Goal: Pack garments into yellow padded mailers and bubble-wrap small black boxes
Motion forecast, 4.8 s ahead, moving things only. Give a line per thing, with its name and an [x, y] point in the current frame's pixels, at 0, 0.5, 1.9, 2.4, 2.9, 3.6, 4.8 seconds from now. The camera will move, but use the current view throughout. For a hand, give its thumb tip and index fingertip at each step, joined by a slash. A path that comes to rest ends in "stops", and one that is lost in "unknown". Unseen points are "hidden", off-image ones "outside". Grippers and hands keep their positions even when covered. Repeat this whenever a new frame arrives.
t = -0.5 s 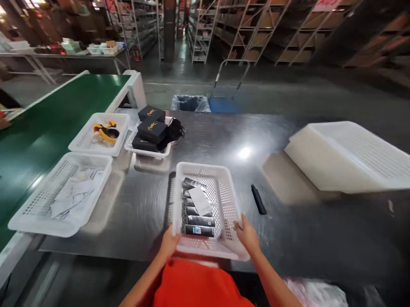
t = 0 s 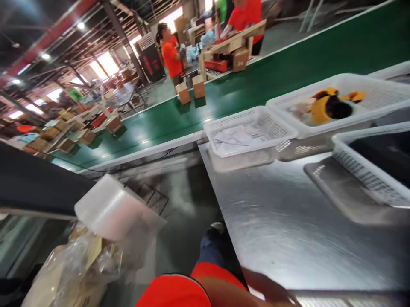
white paper slip: outside outside [266, 203] [259, 196] stops

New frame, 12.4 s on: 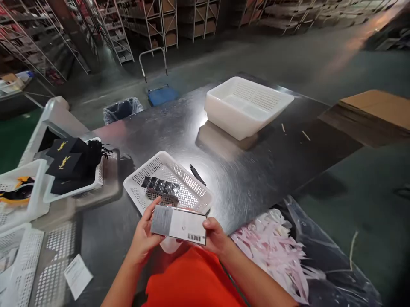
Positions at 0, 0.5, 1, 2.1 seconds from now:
small black box with barcode label: [179, 224] [159, 226] [161, 227] [193, 205]
left hand: [168, 233]/[160, 199] [145, 231]/[140, 205] [145, 229]/[148, 225] [150, 232]/[151, 231]
right hand: [202, 222]/[178, 215] [179, 228]/[169, 219] [169, 214]/[171, 216] [194, 195]/[198, 201]

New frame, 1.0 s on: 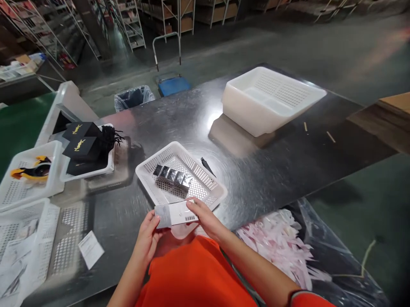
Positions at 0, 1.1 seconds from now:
small black box with barcode label: [176, 213] [206, 197]
right hand: [186, 201]/[186, 204] [207, 187]/[211, 193]

